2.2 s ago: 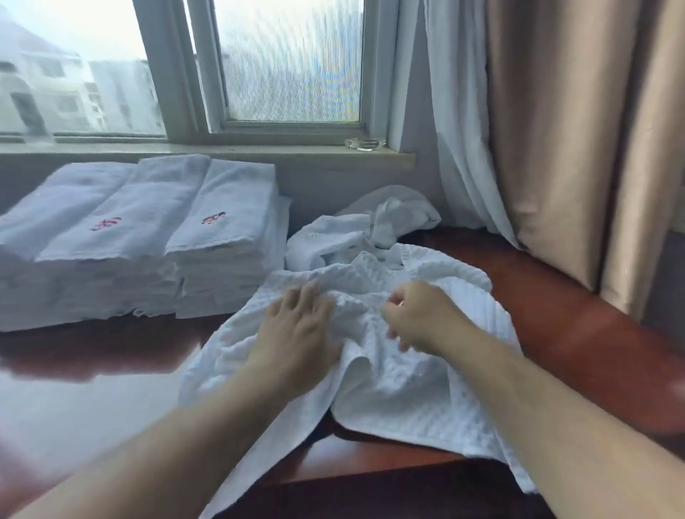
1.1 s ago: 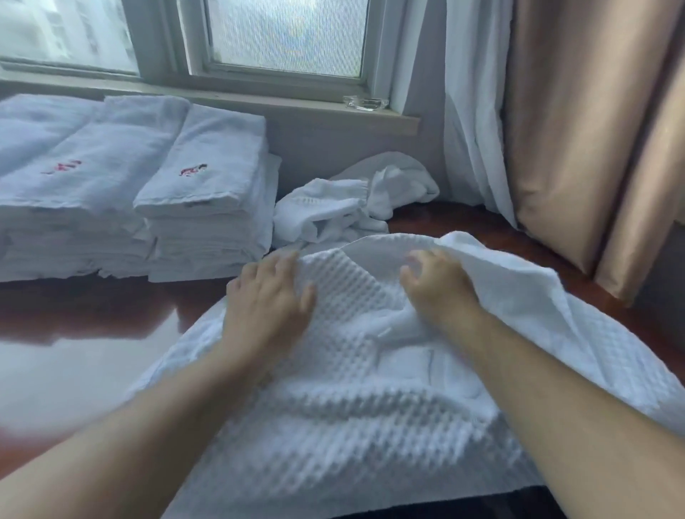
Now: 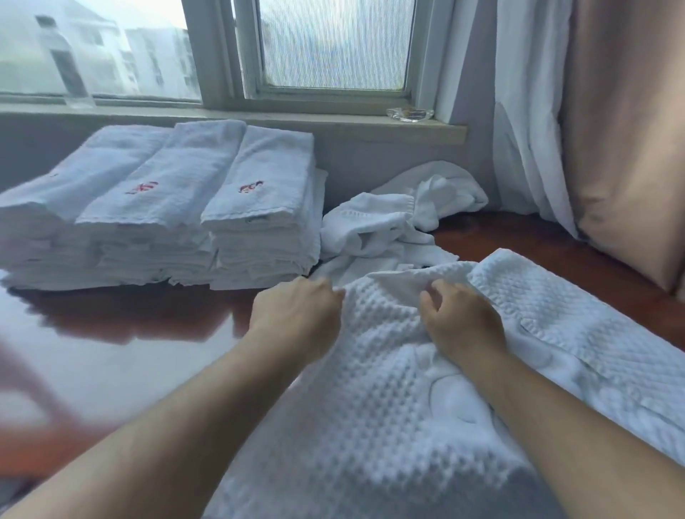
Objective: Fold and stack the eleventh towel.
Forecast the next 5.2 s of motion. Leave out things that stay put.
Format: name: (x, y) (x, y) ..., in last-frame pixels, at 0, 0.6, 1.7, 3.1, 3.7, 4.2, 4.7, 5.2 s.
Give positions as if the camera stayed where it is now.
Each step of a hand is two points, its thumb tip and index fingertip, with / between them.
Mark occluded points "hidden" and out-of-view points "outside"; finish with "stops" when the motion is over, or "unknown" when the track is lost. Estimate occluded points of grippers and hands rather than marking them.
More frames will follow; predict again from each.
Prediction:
white textured towel: (444, 396) (437, 393) (444, 396) (483, 395) (478, 398) (468, 403) (484, 393) (483, 396)
left hand: (332, 285)/(325, 293) (263, 282)/(272, 268) (414, 315)/(410, 290) (499, 340)/(481, 306) (501, 337)/(482, 302) (499, 338)/(482, 300) (499, 337)/(481, 303) (496, 336)/(484, 316)
right hand: (428, 291)/(436, 310) (424, 298)/(421, 289) (477, 309)/(496, 307) (672, 345)/outside (603, 298)/(634, 295) (572, 276)/(572, 276) outside (555, 322)/(589, 312)

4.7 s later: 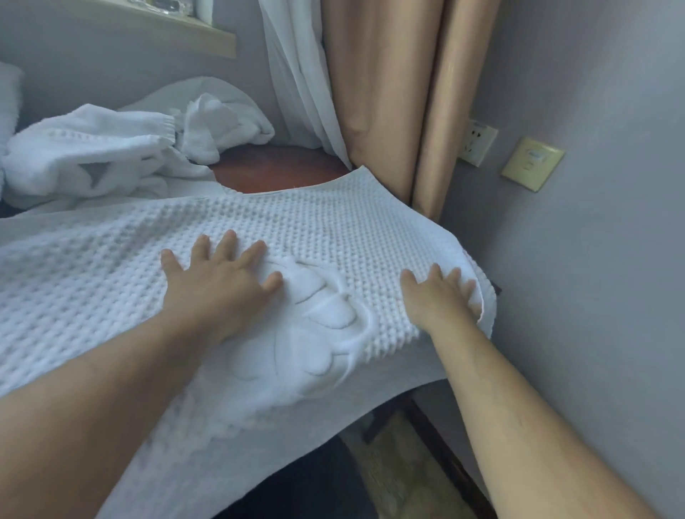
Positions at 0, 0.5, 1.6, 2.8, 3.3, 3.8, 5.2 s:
white textured towel: (273, 326) (272, 330) (173, 326) (188, 377) (217, 372) (244, 343) (257, 342)
left hand: (275, 269)/(261, 238) (273, 269)/(265, 251) outside outside (28, 348)/outside (216, 283)/(217, 241) (253, 311)/(284, 303)
right hand: (410, 272)/(440, 265) (328, 245)/(355, 232) (9, 305)/(29, 289) (8, 336)/(13, 290) (173, 286)/(192, 293) (312, 262)/(321, 262) (330, 235)/(317, 231)

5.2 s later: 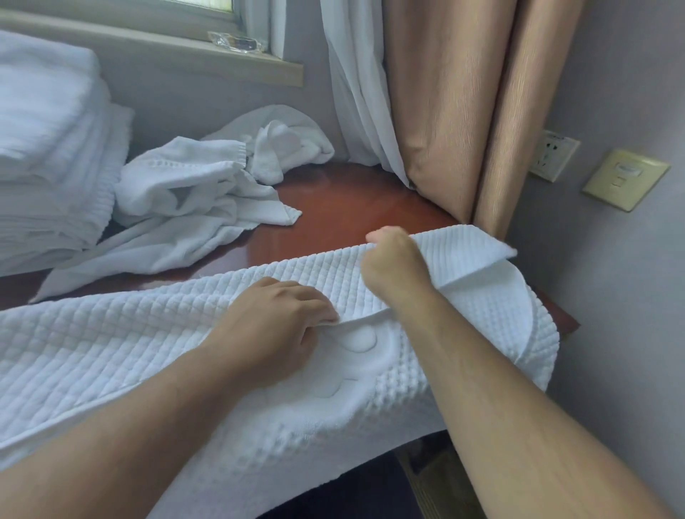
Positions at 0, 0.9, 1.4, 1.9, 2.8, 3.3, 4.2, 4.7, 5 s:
white textured towel: (305, 358) (260, 387) (255, 379) (232, 362) (244, 359) (271, 349) (289, 339) (291, 347) (287, 341)
left hand: (302, 329)/(333, 323) outside/(6, 381) (69, 359)/(76, 299) (23, 372)/(44, 325) outside (345, 290)/(347, 275) (357, 303)/(346, 309) (358, 315)/(363, 297) (329, 300)/(330, 305)
right hand: (382, 255)/(369, 251) (143, 345)/(144, 333) (210, 309)/(244, 265) (132, 345)/(145, 307) (202, 327)/(190, 298) (438, 269)/(429, 248) (466, 286)/(487, 282) (490, 318)/(485, 305) (493, 273)/(493, 271)

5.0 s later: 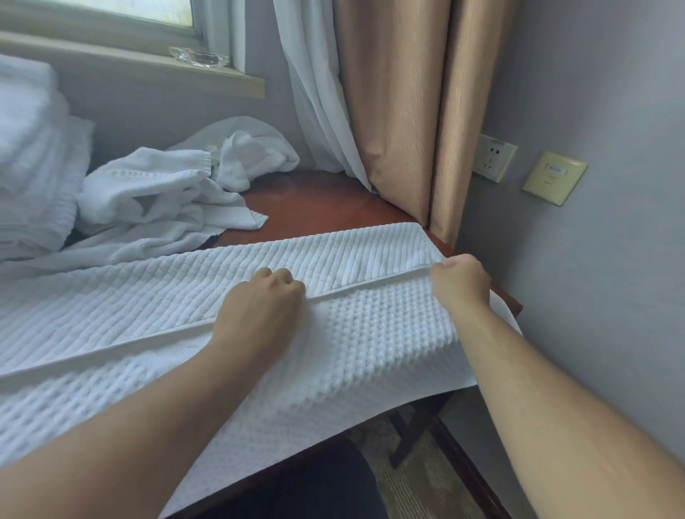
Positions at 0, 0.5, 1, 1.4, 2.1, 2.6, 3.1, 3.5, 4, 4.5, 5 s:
white textured towel: (257, 337) (258, 339) (256, 347) (231, 359) (200, 375) (219, 393) (225, 404) (199, 433) (191, 381) (211, 346) (208, 342)
left hand: (294, 294)/(295, 299) (296, 295)/(299, 304) (302, 324)/(312, 307) outside outside outside outside outside outside outside outside
right hand: (445, 263)/(445, 262) (448, 249)/(454, 236) (409, 256)/(406, 238) (99, 363)/(116, 333) (66, 449)/(85, 383) outside outside outside (69, 357)/outside (70, 318)/(46, 362) (111, 361)/(89, 355)

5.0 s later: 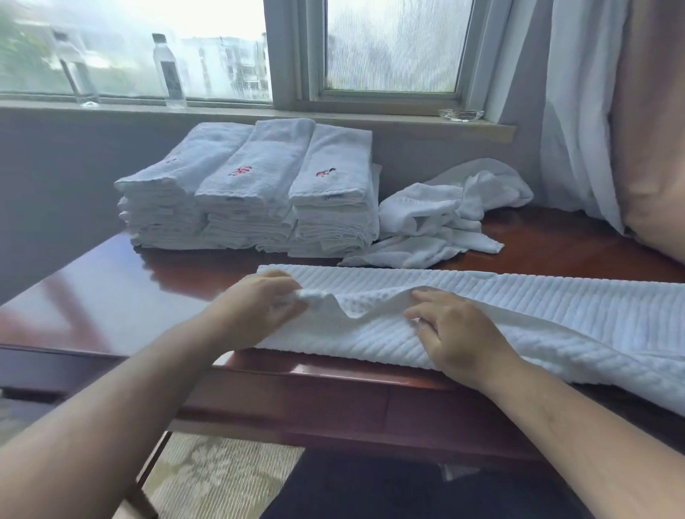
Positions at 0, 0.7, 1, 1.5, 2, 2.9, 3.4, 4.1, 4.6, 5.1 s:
white textured towel: (487, 326) (477, 325) (503, 337) (521, 323) (489, 328) (479, 321) (461, 320) (421, 318) (427, 316) (427, 311)
left hand: (305, 301)/(298, 307) (420, 308)/(422, 283) (604, 365)/(597, 322) (636, 332)/(596, 326) (562, 275)/(531, 274) (378, 307)/(360, 287) (311, 271)/(281, 277) (277, 292)/(239, 301) (267, 275)/(242, 255) (280, 251)/(290, 263)
right hand: (418, 319)/(401, 312) (502, 367)/(485, 358) outside outside outside (413, 295)/(419, 271) (416, 271)/(431, 285) (336, 290)/(339, 293) (340, 288)/(340, 295) (341, 248)/(342, 285)

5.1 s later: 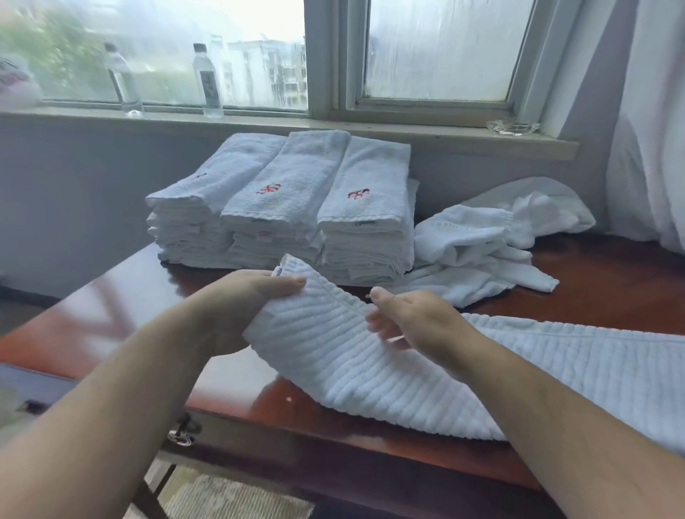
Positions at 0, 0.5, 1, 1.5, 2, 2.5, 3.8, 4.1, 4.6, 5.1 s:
white textured towel: (471, 375) (592, 386) (612, 392) (661, 393) outside outside outside outside (593, 365) (452, 295)
left hand: (303, 289)/(314, 301) (600, 271)/(585, 282) (547, 316)/(545, 299) outside/(663, 331) outside outside (583, 335)/(550, 353) (585, 357)/(573, 353) (504, 302)/(514, 270) (360, 196)/(349, 161)
right hand: (372, 287)/(370, 327) (645, 236)/(542, 284) (605, 346)/(602, 353) outside outside outside (621, 342)/(598, 324) (641, 352)/(609, 332) (557, 312)/(535, 276) (453, 204)/(450, 204)

